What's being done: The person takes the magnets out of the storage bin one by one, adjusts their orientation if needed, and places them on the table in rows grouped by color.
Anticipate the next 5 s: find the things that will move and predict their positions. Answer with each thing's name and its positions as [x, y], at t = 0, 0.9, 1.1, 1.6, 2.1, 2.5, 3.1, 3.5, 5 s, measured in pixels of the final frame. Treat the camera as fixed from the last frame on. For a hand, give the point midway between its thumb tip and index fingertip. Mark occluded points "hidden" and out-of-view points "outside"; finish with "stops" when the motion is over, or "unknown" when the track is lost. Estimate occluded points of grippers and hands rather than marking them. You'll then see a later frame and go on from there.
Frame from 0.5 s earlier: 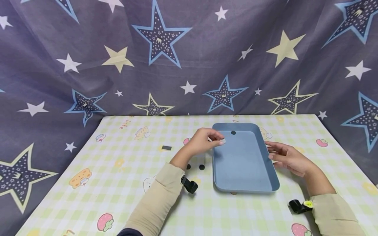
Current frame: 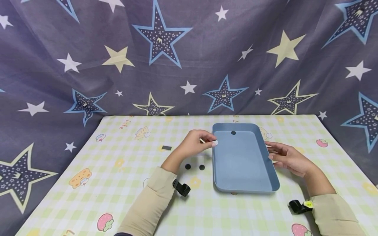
round black magnet: [216, 142] [201, 144] [198, 145] [190, 147] [183, 149] [180, 150] [176, 156] [176, 163] [175, 166]
left hand: [211, 142] [196, 144] [194, 145] [186, 147] [179, 147] [175, 149] [171, 156] [171, 163] [173, 155]

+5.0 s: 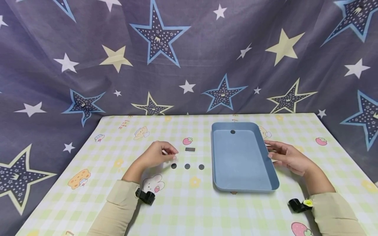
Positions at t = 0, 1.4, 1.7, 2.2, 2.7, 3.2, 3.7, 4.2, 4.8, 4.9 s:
left hand: [172, 155] [189, 150] [194, 147] [202, 143] [210, 139] [217, 135] [223, 130] [227, 128] [232, 128] [232, 128]

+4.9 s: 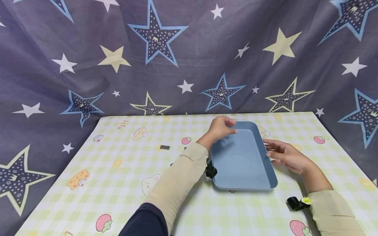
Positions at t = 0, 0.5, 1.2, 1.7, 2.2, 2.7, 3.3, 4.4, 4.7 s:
left hand: [231, 127] [228, 127] [228, 131] [229, 135] [230, 135] [231, 135] [232, 131] [225, 127] [221, 129]

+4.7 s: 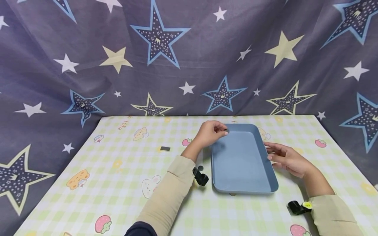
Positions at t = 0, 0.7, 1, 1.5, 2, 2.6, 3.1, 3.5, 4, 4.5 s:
round black magnet: [227, 130] [217, 135] [214, 136] [209, 140] [202, 142] [189, 144] [179, 144] [174, 146] [168, 150] [162, 159]
left hand: [222, 131] [213, 135] [210, 137] [205, 140] [198, 142] [186, 144] [176, 145] [171, 146] [164, 150] [158, 159]

